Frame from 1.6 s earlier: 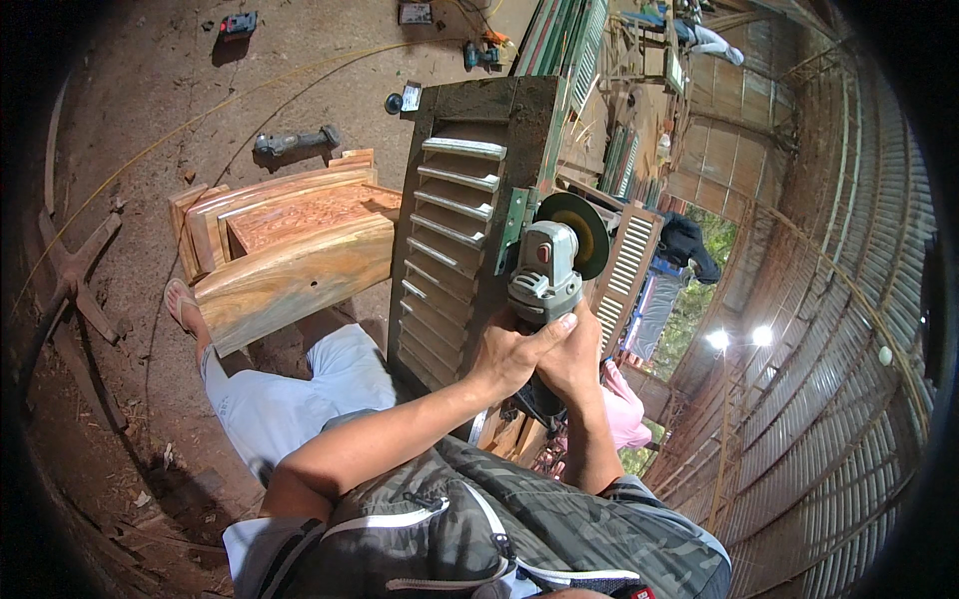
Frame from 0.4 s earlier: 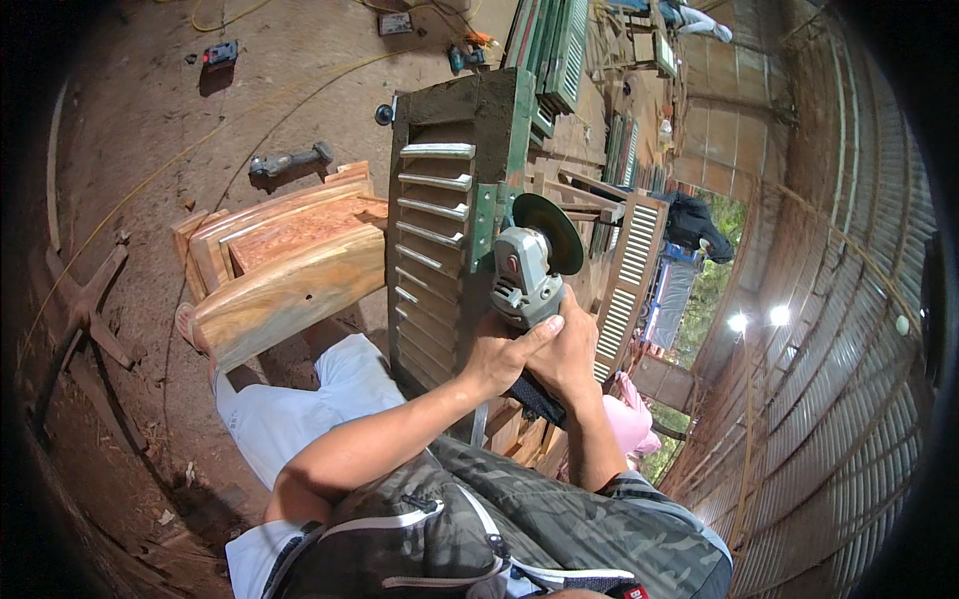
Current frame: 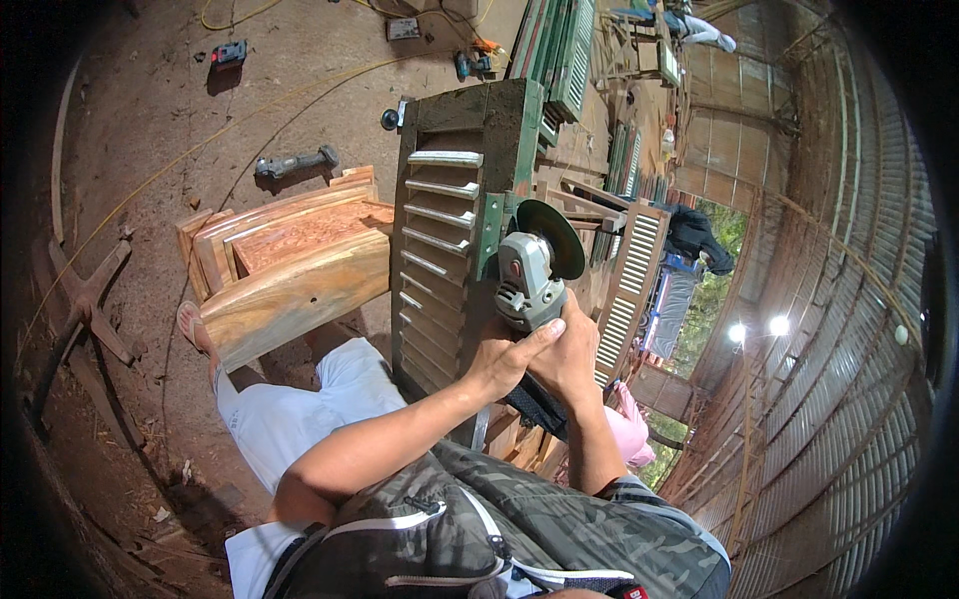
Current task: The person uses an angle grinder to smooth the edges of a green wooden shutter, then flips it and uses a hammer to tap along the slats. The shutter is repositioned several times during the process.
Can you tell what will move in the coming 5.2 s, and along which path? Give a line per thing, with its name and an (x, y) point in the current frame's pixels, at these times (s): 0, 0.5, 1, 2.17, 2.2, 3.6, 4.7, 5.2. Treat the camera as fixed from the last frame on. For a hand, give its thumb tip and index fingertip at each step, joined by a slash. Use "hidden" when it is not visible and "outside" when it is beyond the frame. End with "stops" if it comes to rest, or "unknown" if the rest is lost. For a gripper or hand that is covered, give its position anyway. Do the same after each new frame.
grey angle grinder with green disc: (529, 286) (529, 286) (526, 283) (528, 289) (528, 289) (530, 342) (518, 326) (511, 318)
left hand: (558, 328)/(552, 302) (558, 328)/(550, 300) (553, 324)/(550, 304) (552, 330)/(549, 308) (552, 331)/(549, 309) (558, 384)/(545, 360) (552, 369)/(538, 342) (544, 360)/(532, 333)
right hand: (526, 325)/(548, 295) (520, 330)/(549, 292) (515, 331)/(550, 301) (516, 333)/(547, 300) (516, 334)/(546, 301) (515, 378)/(538, 352) (507, 367)/(532, 333) (500, 361)/(529, 329)

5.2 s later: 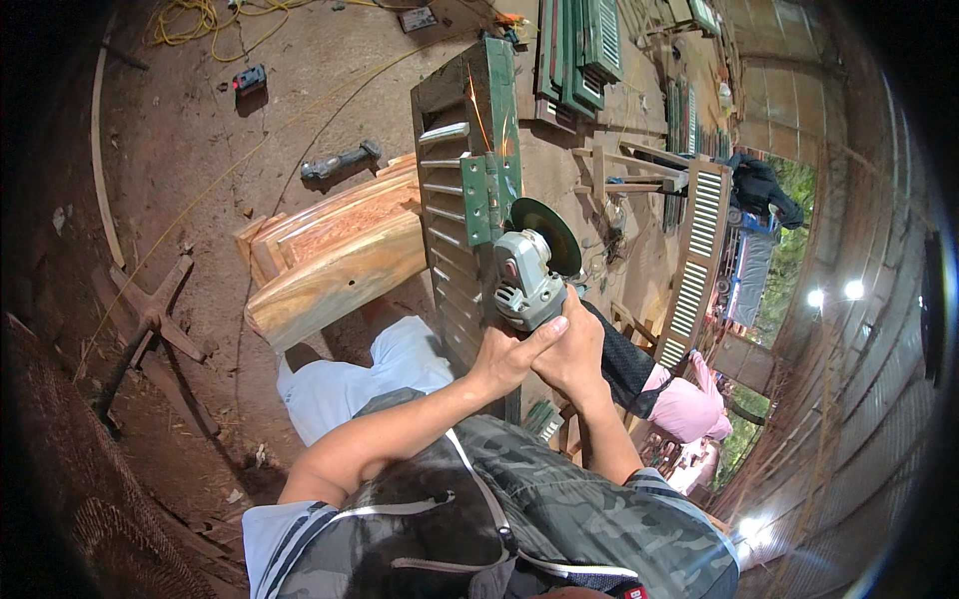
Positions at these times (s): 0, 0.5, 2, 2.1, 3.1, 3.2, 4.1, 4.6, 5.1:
grey angle grinder with green disc: (529, 283) (530, 281) (531, 262) (531, 262) (533, 258) (533, 259) (537, 263) (537, 260) (544, 267)
left hand: (561, 325)/(554, 297) (561, 324)/(553, 295) (561, 304)/(556, 279) (561, 304)/(556, 279) (563, 302)/(557, 274) (565, 302)/(559, 278) (568, 303)/(563, 278) (566, 301)/(562, 275) (573, 311)/(569, 281)
right hand: (521, 328)/(552, 294) (523, 325)/(549, 290) (531, 306)/(552, 270) (527, 306)/(555, 271) (527, 304)/(554, 270) (529, 305)/(556, 272) (536, 307)/(563, 274) (538, 304)/(564, 270) (541, 315)/(566, 279)

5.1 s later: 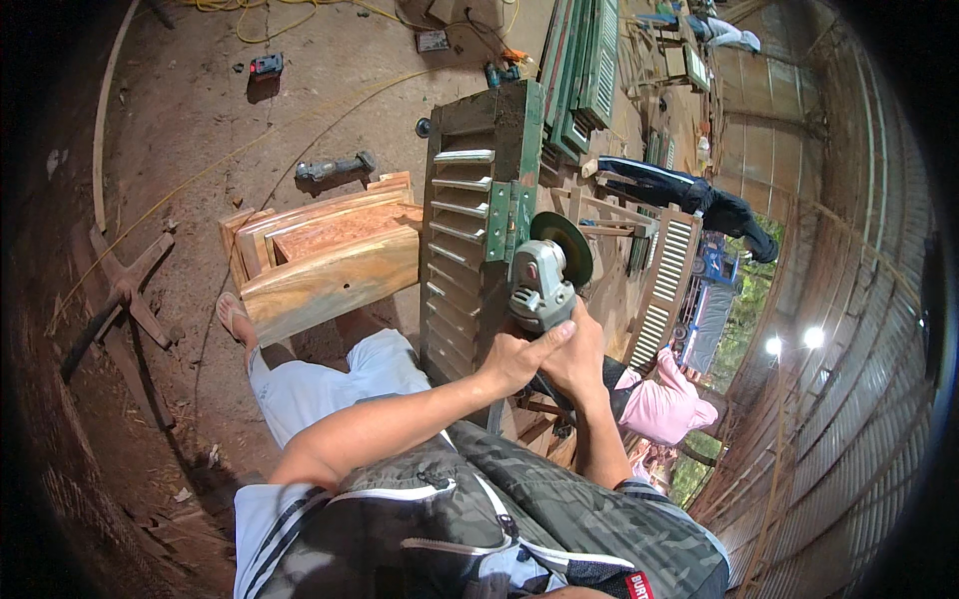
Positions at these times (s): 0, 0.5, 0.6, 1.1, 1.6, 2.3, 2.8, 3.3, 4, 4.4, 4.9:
grey angle grinder with green disc: (541, 289) (540, 313) (537, 309) (532, 301) (533, 299) (532, 295) stops
left hand: (568, 328)/(561, 304) (568, 354)/(559, 324) (565, 349)/(557, 322) (561, 338)/(551, 312) (559, 337)/(551, 312) (558, 334)/(550, 310) stops
right hand: (533, 332)/(559, 302) (530, 352)/(555, 321) (528, 348)/(554, 318) (524, 340)/(551, 308) (528, 335)/(550, 308) (526, 333)/(550, 308) (527, 333)/(548, 304) (528, 333)/(549, 308) (523, 332)/(548, 304) stops

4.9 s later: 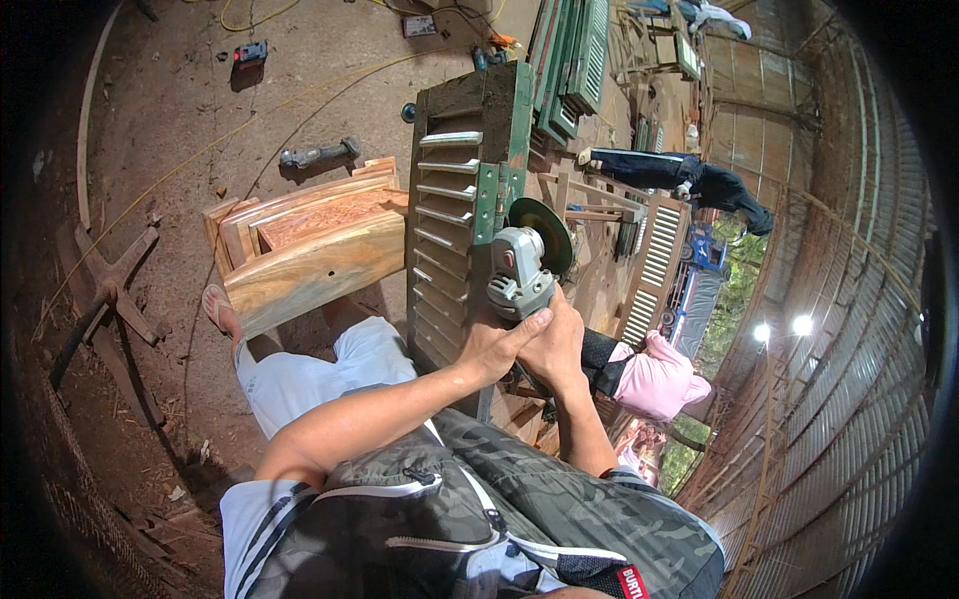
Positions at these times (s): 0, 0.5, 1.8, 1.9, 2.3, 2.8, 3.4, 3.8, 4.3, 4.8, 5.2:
grey angle grinder with green disc: (521, 276) (521, 275) (521, 273) (521, 273) (519, 274) (562, 308) (547, 313) (570, 316) (545, 305) (518, 285) (518, 279)
right hand: (510, 317)/(536, 287) (509, 318)/(537, 286) (513, 315)/(535, 284) (511, 314)/(536, 285) (507, 315)/(534, 286) (535, 345)/(561, 316) (524, 348)/(547, 318) (548, 349)/(556, 322) (523, 339)/(545, 312) (507, 317)/(537, 299) (510, 314)/(538, 299)

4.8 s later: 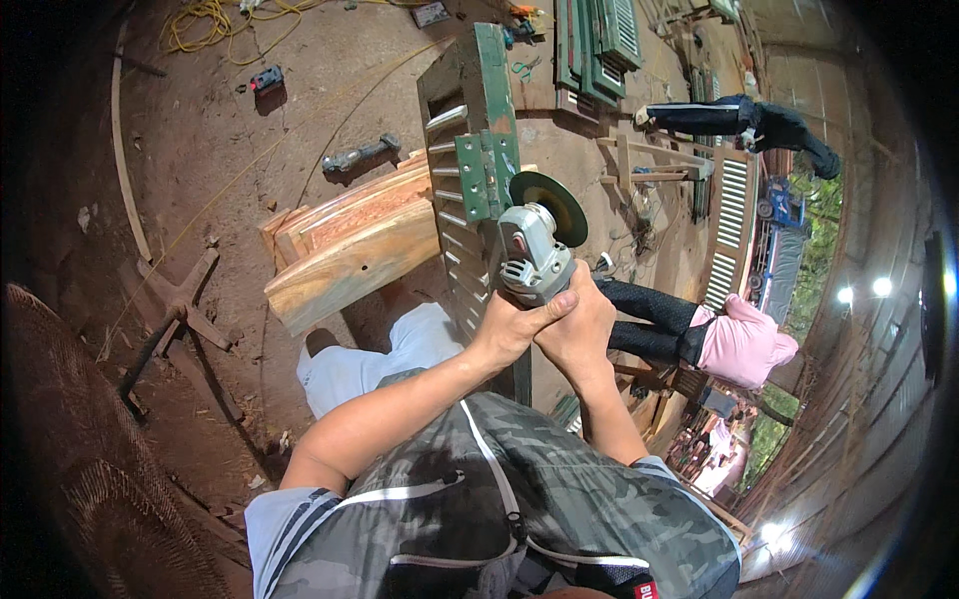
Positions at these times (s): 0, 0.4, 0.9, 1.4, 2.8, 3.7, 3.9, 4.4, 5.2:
grey angle grinder with green disc: (535, 259) (536, 252) (535, 251) (533, 250) (527, 248) (527, 252) (528, 253) (609, 279) (615, 272)
left hand: (573, 298)/(562, 271) (569, 294)/(563, 265) (565, 291)/(560, 260) (564, 289)/(560, 257) (558, 286)/(556, 259) (554, 287)/(555, 263) (557, 289)/(558, 267) (595, 393)/(597, 359) (587, 372)/(567, 342)
right hand: (528, 294)/(560, 272) (532, 291)/(562, 271) (530, 290)/(561, 267) (529, 287)/(563, 269) (527, 284)/(563, 267) (527, 287)/(562, 270) (527, 290)/(563, 274) (586, 314)/(597, 292) (594, 291)/(602, 289)

